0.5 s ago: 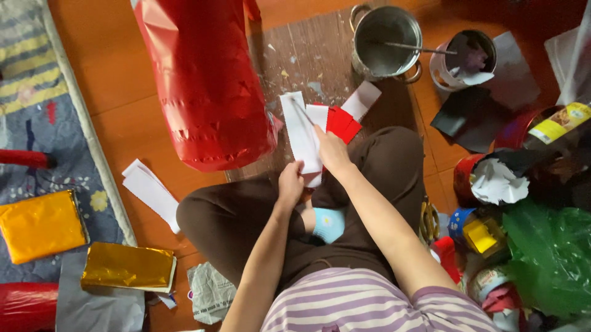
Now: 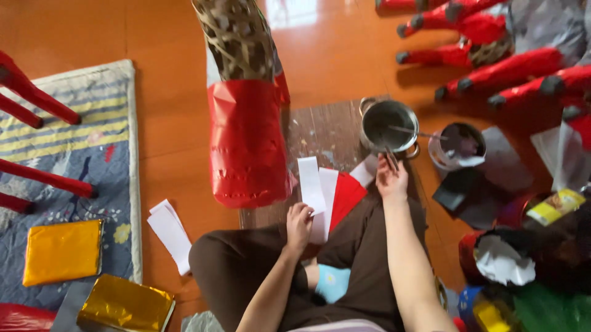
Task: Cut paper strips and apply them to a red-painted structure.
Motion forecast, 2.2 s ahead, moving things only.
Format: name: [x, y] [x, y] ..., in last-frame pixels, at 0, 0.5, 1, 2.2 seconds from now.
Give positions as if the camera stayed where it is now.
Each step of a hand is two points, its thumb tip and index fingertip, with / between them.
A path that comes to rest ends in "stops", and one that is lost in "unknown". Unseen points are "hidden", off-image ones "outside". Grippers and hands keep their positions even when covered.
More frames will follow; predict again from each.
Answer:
red paper strip with white back: [311, 184] [300, 174] [232, 55] [247, 46]
thin glue brush: [390, 157] [388, 123] stops
left hand: [314, 217]/[314, 213] [279, 182]/[280, 174] [182, 50]/[191, 63] [213, 40]/[221, 49]
right hand: [399, 157]/[388, 151] [331, 168]/[332, 164] [282, 48]/[278, 29] [278, 33]/[282, 20]

